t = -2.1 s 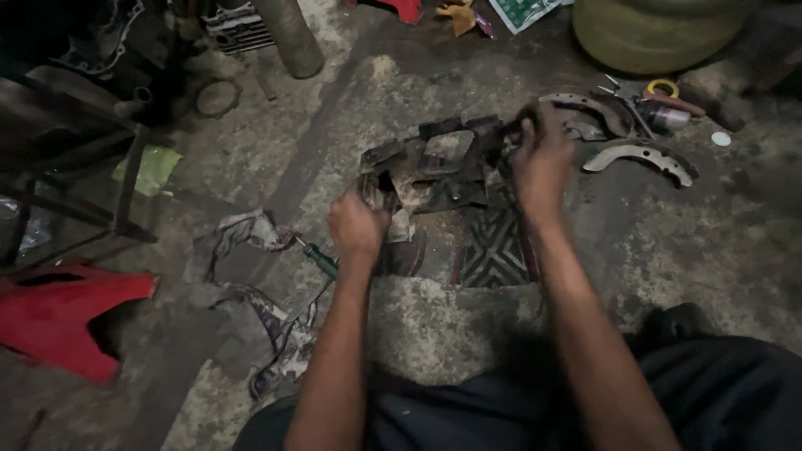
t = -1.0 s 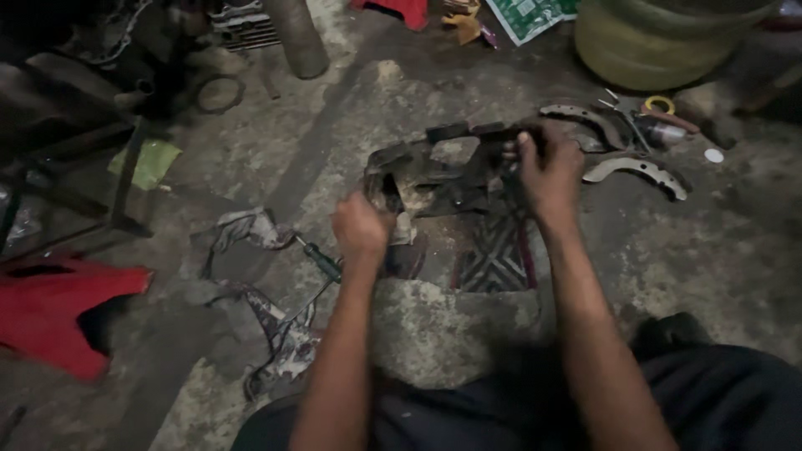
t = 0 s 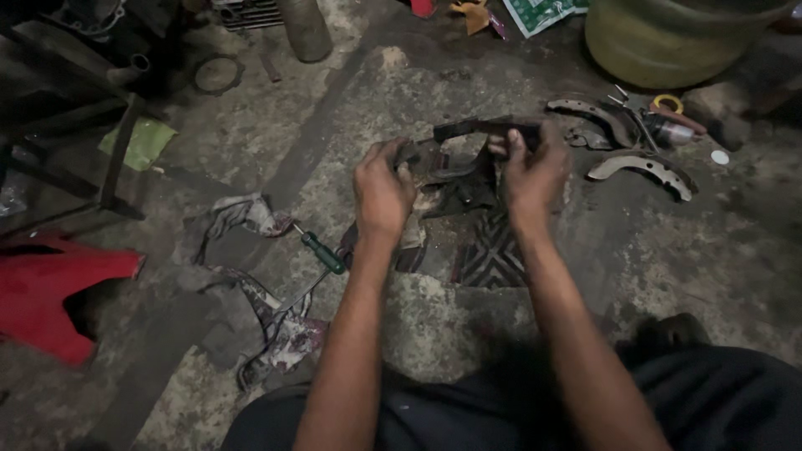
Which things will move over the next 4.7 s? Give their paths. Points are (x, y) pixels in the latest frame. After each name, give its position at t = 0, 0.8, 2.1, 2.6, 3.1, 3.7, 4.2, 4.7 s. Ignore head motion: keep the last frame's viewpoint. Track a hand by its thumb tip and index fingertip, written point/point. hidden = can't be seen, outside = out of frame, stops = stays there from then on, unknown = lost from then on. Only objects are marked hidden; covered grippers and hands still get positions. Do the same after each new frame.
flat dark scraping tool: (508, 129) (499, 132) (561, 127) (548, 121) (523, 119) (553, 121) (545, 112) (552, 120)
right hand: (515, 131)/(520, 133) (508, 136)/(525, 129) (574, 123)/(594, 118) (533, 123)/(557, 117) (537, 120)/(559, 105) (549, 118)/(575, 104) (537, 120)/(563, 109) (560, 127)/(569, 122)

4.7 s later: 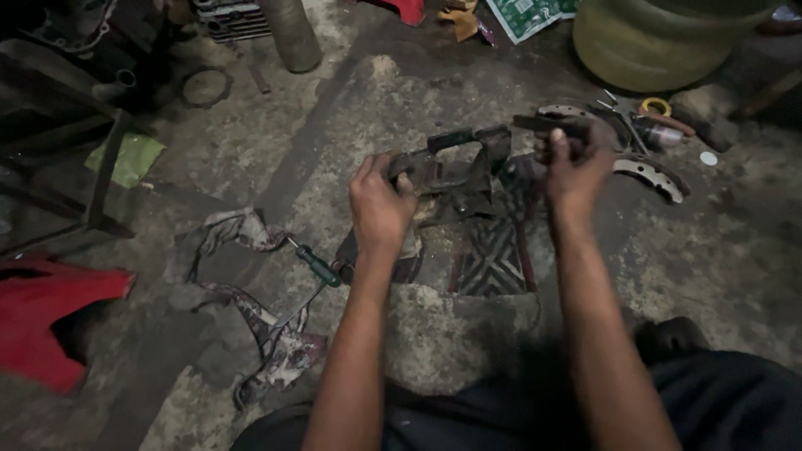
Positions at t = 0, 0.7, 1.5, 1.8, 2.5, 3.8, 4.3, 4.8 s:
flat dark scraping tool: (546, 125) (520, 135) (531, 133) (529, 134) (530, 129) (542, 137) (547, 124) (515, 126)
right hand: (554, 133)/(563, 127) (533, 137)/(553, 128) (541, 136)/(568, 127) (536, 141)/(555, 135) (544, 131)/(572, 114) (547, 136)/(563, 123) (547, 121)/(574, 102) (516, 132)/(536, 109)

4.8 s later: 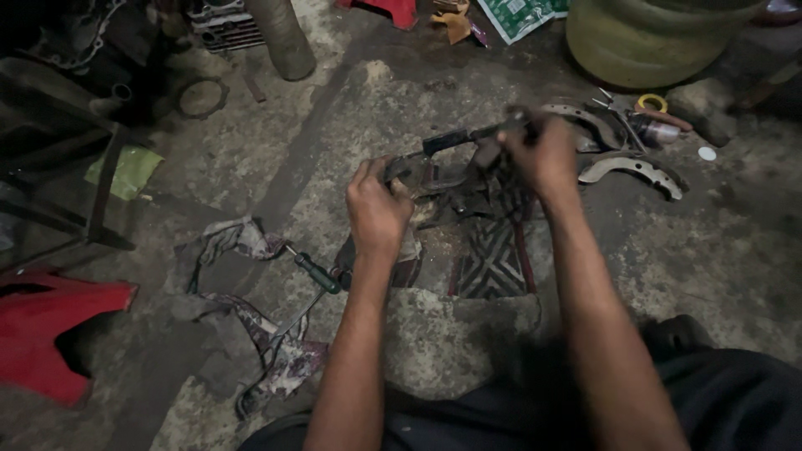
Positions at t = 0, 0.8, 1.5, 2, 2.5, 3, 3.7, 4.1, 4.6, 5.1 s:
dark metal mounting bracket: (442, 178) (444, 180) (437, 182) (438, 178) (436, 178) (439, 185) (442, 182) (444, 185) (442, 192) (476, 219)
flat dark scraping tool: (504, 128) (502, 143) (470, 176) (420, 179) (418, 185) (440, 247) (443, 247) (443, 252) (446, 254) (600, 217)
left hand: (394, 182)/(389, 156) (405, 175)/(393, 159) (375, 156)/(384, 163) (375, 161)/(392, 159) (372, 165)/(375, 193) (372, 163)/(385, 163) (375, 162)/(384, 171) (375, 166)/(386, 162) (405, 182)/(391, 173) (488, 281)/(471, 237)
right hand: (506, 134)/(524, 111) (509, 154)/(514, 136) (472, 171)/(480, 159) (444, 195)/(438, 169) (435, 191)/(430, 173) (441, 276)/(423, 253) (439, 285)/(421, 257) (437, 288)/(421, 257) (448, 260)/(443, 244) (593, 217)/(600, 210)

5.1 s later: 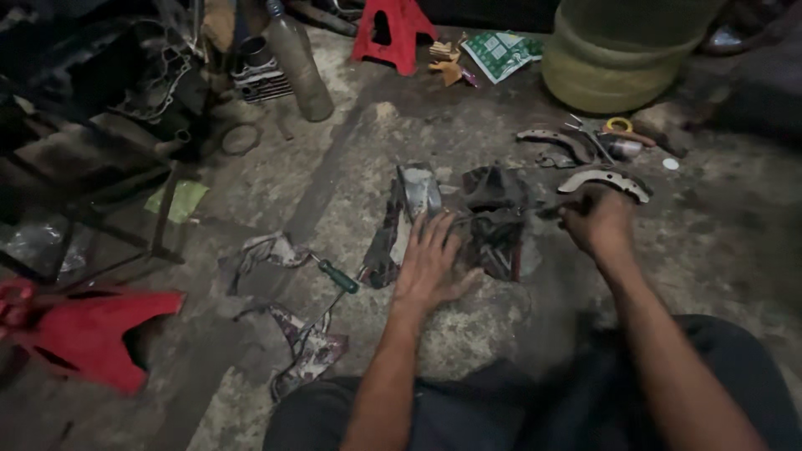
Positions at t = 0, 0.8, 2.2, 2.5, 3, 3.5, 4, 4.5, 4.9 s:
dark metal mounting bracket: (457, 219) (454, 209) (452, 215) (448, 213) (460, 205) (457, 198) (448, 194) stops
flat dark scraping tool: (570, 210) (564, 196) (419, 335) (455, 277) (511, 183) (496, 175) (465, 174) (469, 159) (458, 176)
left hand: (472, 275)/(454, 236) (401, 171)/(394, 174) (410, 200)/(385, 178) (406, 180)/(397, 179) (417, 191)/(416, 194) (421, 197)/(406, 169) (415, 190)/(411, 171) stops
right hand: (564, 211)/(570, 204) (564, 188)/(566, 198) (429, 351)/(443, 344) (476, 204)/(462, 191) (520, 181)/(526, 181) (505, 176)/(510, 164) (477, 168)/(475, 154) (470, 160)/(467, 142) (470, 167)/(460, 150)

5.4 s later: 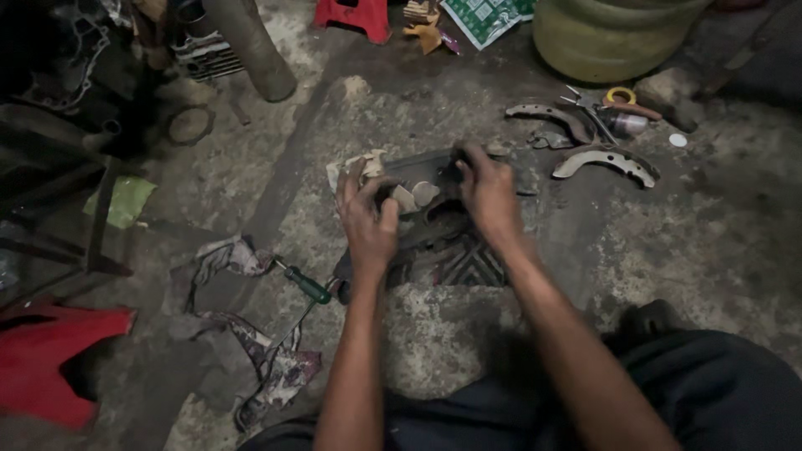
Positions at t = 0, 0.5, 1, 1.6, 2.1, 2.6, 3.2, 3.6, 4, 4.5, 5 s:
flat dark scraping tool: (454, 169) (452, 178) (451, 176) (488, 175) (485, 173) (474, 167) (468, 162) (447, 198) (437, 197) (449, 188) (445, 185)
left hand: (394, 201)/(392, 182) (396, 200)/(392, 182) (395, 200)/(392, 181) (394, 197)/(393, 180) (393, 209)/(389, 185) (395, 221)/(396, 192) (397, 221)/(397, 195) (394, 219)/(395, 193) (396, 219)/(396, 194) stops
right hand: (466, 167)/(464, 150) (456, 176)/(457, 163) (456, 175)/(456, 159) (487, 175)/(495, 156) (477, 176)/(489, 160) (471, 161)/(481, 158) (458, 162)/(481, 146) (460, 203)/(454, 183) (453, 202)/(444, 177) (462, 198)/(449, 174) (461, 195)/(443, 170)

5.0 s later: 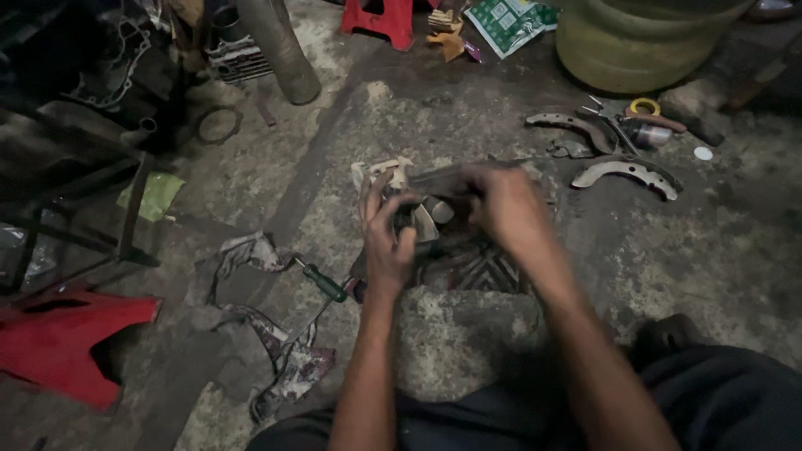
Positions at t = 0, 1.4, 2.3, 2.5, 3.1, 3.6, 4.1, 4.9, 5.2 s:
flat dark scraping tool: (461, 187) (466, 159) (459, 156) (461, 159) (454, 156) (449, 160) (473, 165) (480, 173) (478, 171)
right hand: (477, 197)/(460, 172) (458, 167)/(476, 152) (449, 169)/(460, 151) (450, 167)/(462, 154) (446, 169)/(457, 159) (453, 174)/(457, 160) (471, 174)/(476, 165) (472, 179)/(473, 175) (472, 180)/(473, 172)

